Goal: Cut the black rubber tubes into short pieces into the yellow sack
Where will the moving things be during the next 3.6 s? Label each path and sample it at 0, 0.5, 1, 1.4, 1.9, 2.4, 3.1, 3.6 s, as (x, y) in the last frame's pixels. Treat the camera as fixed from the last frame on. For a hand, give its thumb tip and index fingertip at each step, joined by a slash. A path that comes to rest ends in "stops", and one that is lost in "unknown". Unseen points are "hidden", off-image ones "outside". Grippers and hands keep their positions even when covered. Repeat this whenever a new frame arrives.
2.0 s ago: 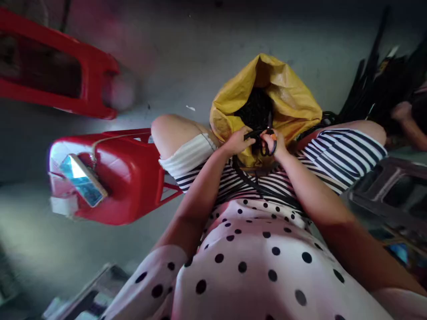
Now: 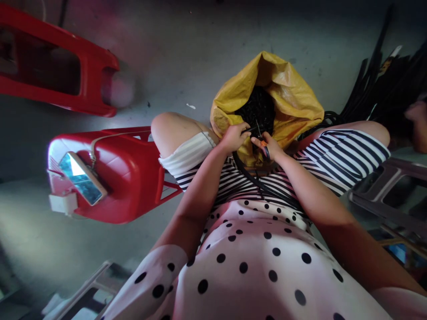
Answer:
left hand: (248, 133)/(251, 131) (248, 136)/(252, 133) (246, 134)/(250, 133) (247, 138)/(250, 136) (252, 139)/(254, 137) (237, 124)/(242, 117) (246, 131)/(251, 126) (244, 132)/(250, 127)

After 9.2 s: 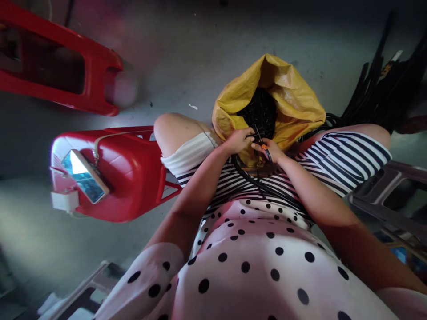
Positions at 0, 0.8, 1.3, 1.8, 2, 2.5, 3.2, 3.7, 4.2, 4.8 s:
orange-handled scissors: (263, 146) (263, 148) (274, 135) (266, 141) (265, 142) (266, 139) (265, 144) (270, 140) (270, 140) (287, 175)
long black rubber tube: (242, 172) (242, 173) (245, 174) (243, 168) (243, 167) (243, 172) (242, 170) (242, 169) (245, 162) (242, 180)
left hand: (252, 138)/(255, 138) (253, 141)/(257, 140) (256, 141)/(257, 138) (242, 122)/(244, 118) (243, 123)/(246, 119) (250, 130)/(255, 128) (248, 137)/(255, 134) (248, 131)/(253, 129) (238, 121)/(236, 122) (241, 123)/(237, 137)
right hand: (247, 146)/(257, 148) (250, 146)/(259, 149) (259, 129)/(265, 133) (251, 147)/(263, 136) (249, 144)/(262, 137) (251, 136)/(262, 137) (250, 142)/(262, 143) (255, 135)/(265, 141) (257, 142)/(271, 132) (274, 180)/(281, 158)

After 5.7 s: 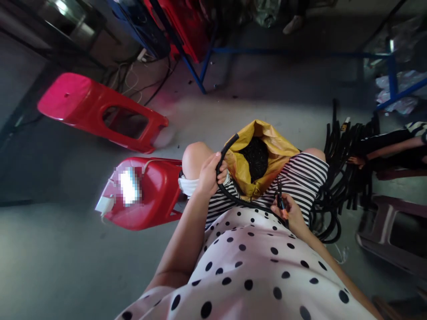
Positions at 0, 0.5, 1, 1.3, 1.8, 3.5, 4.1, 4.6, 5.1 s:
orange-handled scissors: (282, 201) (291, 187) (273, 170) (262, 173) (261, 173) hidden (253, 173) stops
left hand: (222, 148)/(225, 157) (232, 151)/(233, 160) (231, 152)/(230, 160) (233, 152)/(232, 159) (237, 153)/(237, 160) (241, 161)/(243, 163) unknown
right hand: (269, 205)/(275, 199) (274, 192)/(285, 189) (259, 167)/(271, 170) (254, 175)/(262, 172) (253, 176)/(262, 174) unknown

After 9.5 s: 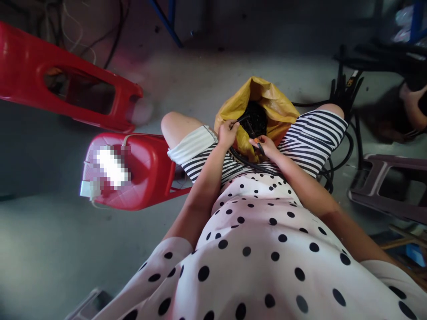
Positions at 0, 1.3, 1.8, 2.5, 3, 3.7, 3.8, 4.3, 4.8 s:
orange-handled scissors: (256, 140) (259, 141) (270, 131) (263, 136) (258, 139) (267, 133) (269, 133) (262, 136) (259, 139)
left hand: (237, 123)/(238, 122) (244, 132)/(247, 129) (249, 138)/(250, 138) (242, 129)/(243, 128) (242, 132)/(245, 130) (251, 141)/(253, 139) (252, 142)/(252, 141) (237, 124)/(236, 122) (238, 126)/(239, 125)
right hand: (244, 141)/(256, 143) (247, 138)/(260, 145) (257, 129)/(267, 135) unknown

